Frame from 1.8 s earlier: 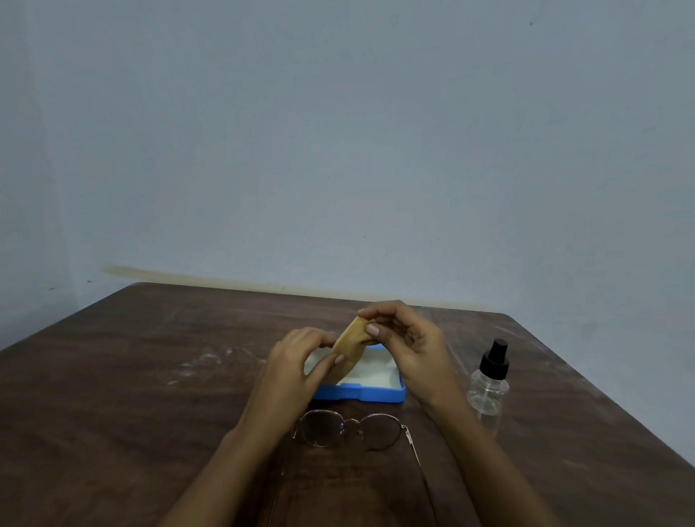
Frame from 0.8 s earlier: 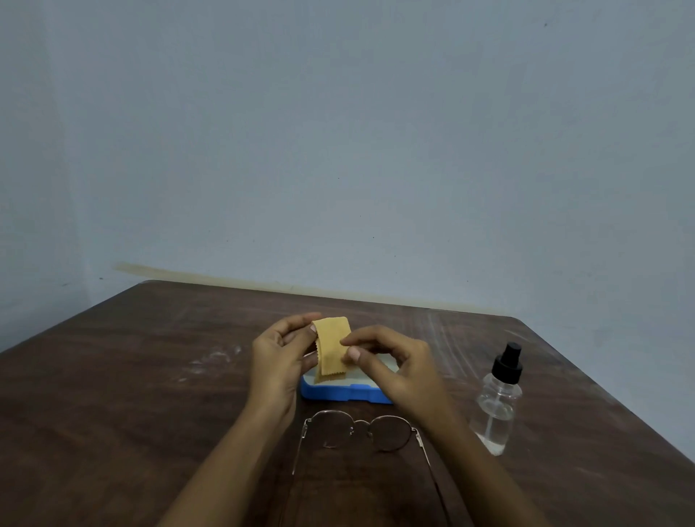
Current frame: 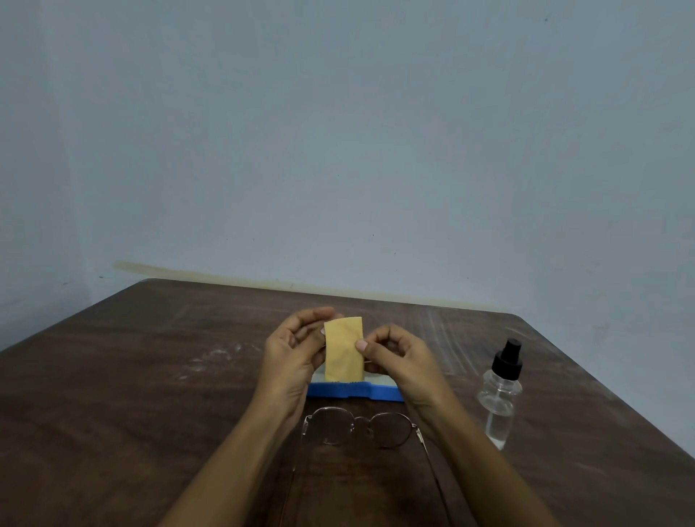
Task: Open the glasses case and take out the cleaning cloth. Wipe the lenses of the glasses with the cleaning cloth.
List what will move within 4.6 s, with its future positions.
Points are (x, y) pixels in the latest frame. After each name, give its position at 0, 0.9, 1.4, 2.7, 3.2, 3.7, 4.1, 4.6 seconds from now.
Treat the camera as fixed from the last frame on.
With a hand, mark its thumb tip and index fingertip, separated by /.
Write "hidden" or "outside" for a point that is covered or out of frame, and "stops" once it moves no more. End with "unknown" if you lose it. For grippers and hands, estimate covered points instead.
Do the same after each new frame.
yellow cleaning cloth: (344, 349) (347, 349) (346, 346) (445, 426) (436, 431) (438, 417) (437, 415) (419, 423)
round metal-framed glasses: (362, 423) (362, 423) (362, 423) (362, 423) (363, 426) (356, 423) (356, 424) (344, 408)
left hand: (327, 328)/(331, 311) (340, 331)/(332, 313) (321, 305)/(335, 315) (299, 445)/(318, 424) (303, 438)/(316, 427) (299, 415)/(302, 417) (296, 415)/(293, 430) (289, 406)/(284, 417)
right hand: (356, 342)/(364, 348) (341, 341)/(363, 329) (340, 345)/(344, 325) (439, 406)/(429, 398) (433, 411)/(422, 404) (437, 396)/(427, 392) (441, 394)/(433, 386) (417, 409)/(420, 390)

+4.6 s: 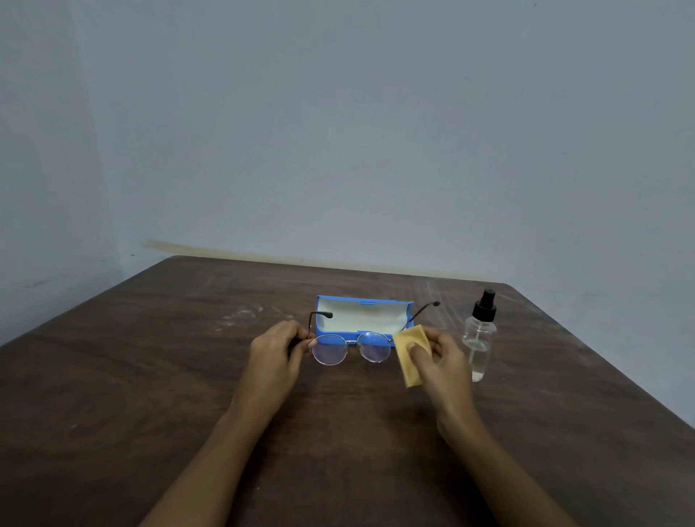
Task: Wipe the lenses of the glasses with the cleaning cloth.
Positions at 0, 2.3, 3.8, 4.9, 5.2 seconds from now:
yellow cleaning cloth: (412, 353) (350, 342) (340, 351) (378, 346) (385, 336)
round metal-framed glasses: (352, 344) (368, 350) (365, 360) (339, 339) (345, 341)
left hand: (309, 340)/(306, 348) (309, 343)/(316, 350) (311, 341)/(314, 348) (291, 329)/(290, 338) (291, 332)/(296, 341)
right hand: (410, 343)/(412, 328) (326, 386)/(324, 366) (337, 356)/(324, 346) (385, 333)/(376, 329) (370, 345)/(371, 335)

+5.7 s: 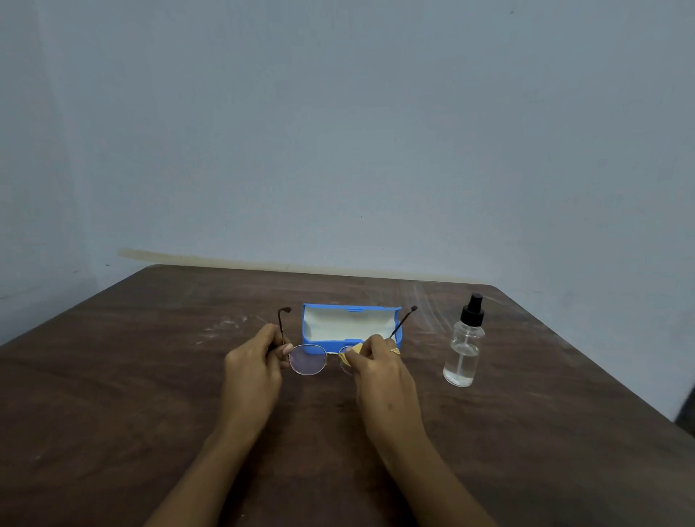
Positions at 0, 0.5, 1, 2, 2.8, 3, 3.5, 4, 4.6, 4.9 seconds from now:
yellow cleaning cloth: (367, 350) (364, 356) (359, 354) (359, 362) (349, 362) (356, 357) (393, 341) (384, 340) (303, 313) (292, 319)
round metal-framed glasses: (332, 355) (334, 356) (331, 357) (332, 358) (323, 355) (320, 349) (320, 349) (308, 326) (313, 310) (312, 313)
left hand: (275, 346)/(279, 356) (268, 352)/(282, 355) (274, 347)/(279, 356) (264, 355)/(281, 356) (266, 342)/(272, 349) (263, 341)/(268, 348) (266, 335)/(273, 338) (266, 347)/(273, 346) (274, 362)/(283, 354) (277, 361)/(284, 350)
right hand: (342, 390)/(345, 378) (345, 414)/(352, 394) (349, 386)/(345, 372) (361, 362)/(354, 345) (344, 393)/(336, 390) (355, 405)/(343, 385) (397, 330)/(391, 316) (386, 332)/(383, 318) (314, 319)/(299, 302) (292, 338)/(287, 316)

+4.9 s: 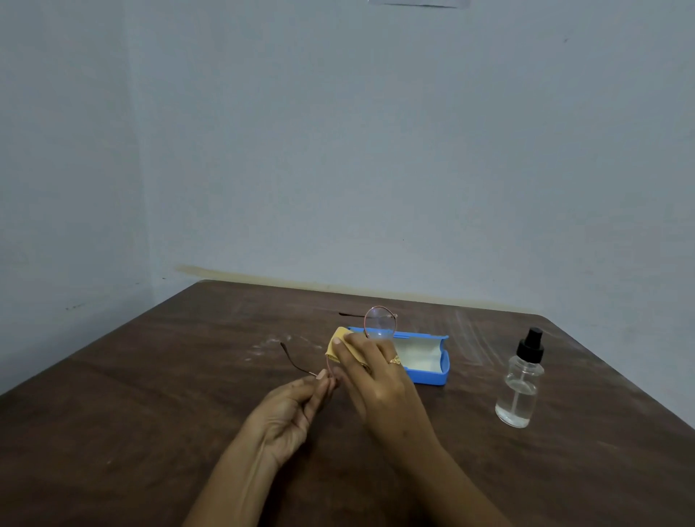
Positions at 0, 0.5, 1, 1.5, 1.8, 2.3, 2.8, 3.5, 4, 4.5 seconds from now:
yellow cleaning cloth: (344, 344) (341, 359) (359, 348) (341, 364) (358, 355) (351, 353) (345, 367) (344, 364) (347, 365) (360, 349)
round metal-framed glasses: (363, 339) (359, 340) (369, 343) (358, 334) (362, 339) (373, 345) (363, 343) (364, 343) (362, 342) (376, 356)
right hand: (344, 364)/(339, 341) (350, 374)/(333, 356) (367, 367)/(354, 342) (349, 378)/(333, 359) (367, 374)/(351, 349) (360, 378)/(342, 352) (350, 387)/(334, 368) (351, 383)/(335, 361) (349, 382)/(337, 363) (370, 363)/(357, 344)

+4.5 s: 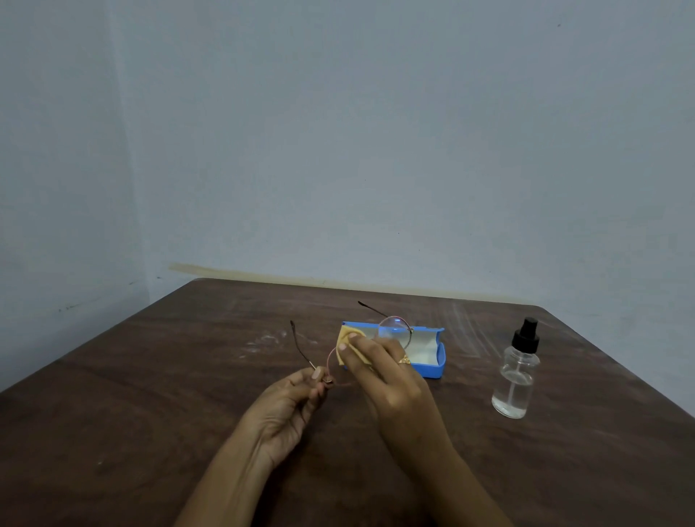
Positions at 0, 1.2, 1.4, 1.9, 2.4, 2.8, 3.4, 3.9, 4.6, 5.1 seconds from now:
yellow cleaning cloth: (353, 343) (381, 338) (383, 336) (405, 325) (383, 332) (379, 336) (402, 327) (390, 329) (385, 334) (397, 328)
round metal-framed glasses: (370, 350) (360, 347) (356, 344) (364, 351) (364, 351) (359, 346) (363, 348) (369, 356) (355, 342) (358, 345)
left hand: (323, 380)/(331, 372) (318, 376)/(319, 370) (319, 376)/(318, 367) (318, 376)/(326, 369) (322, 377)/(326, 370) (323, 385)/(322, 368) (331, 379)/(326, 370) (319, 371)/(325, 368) (315, 389)/(316, 367) (332, 379)/(322, 365)
right hand: (363, 358)/(350, 339) (384, 359)/(369, 340) (385, 365)/(375, 338) (406, 345)/(398, 323) (386, 352)/(374, 332) (384, 354)/(369, 335) (405, 347)/(394, 327) (396, 343)/(382, 328) (390, 355)/(378, 334) (401, 342)/(390, 327)

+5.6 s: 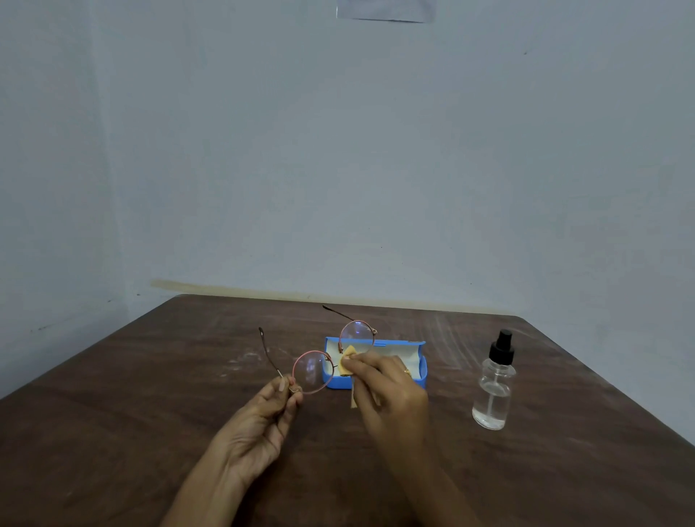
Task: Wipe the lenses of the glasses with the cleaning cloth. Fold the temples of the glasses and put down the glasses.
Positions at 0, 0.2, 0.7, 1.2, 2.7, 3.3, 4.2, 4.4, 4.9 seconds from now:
yellow cleaning cloth: (352, 366) (362, 380) (398, 399) (475, 439) (513, 474) (513, 474) (513, 474) (513, 474) hidden
round metal-framed glasses: (336, 358) (336, 357) (342, 364) (381, 415) (372, 409) (375, 413) (373, 412) (372, 412) (372, 405)
right hand: (355, 373)/(343, 357) (362, 364)/(359, 352) (394, 381)/(389, 367) (468, 426)/(462, 414) (429, 388)/(421, 353) (426, 404)/(396, 374) (425, 409)/(410, 400) (426, 408)/(416, 393) (420, 402)/(416, 383)

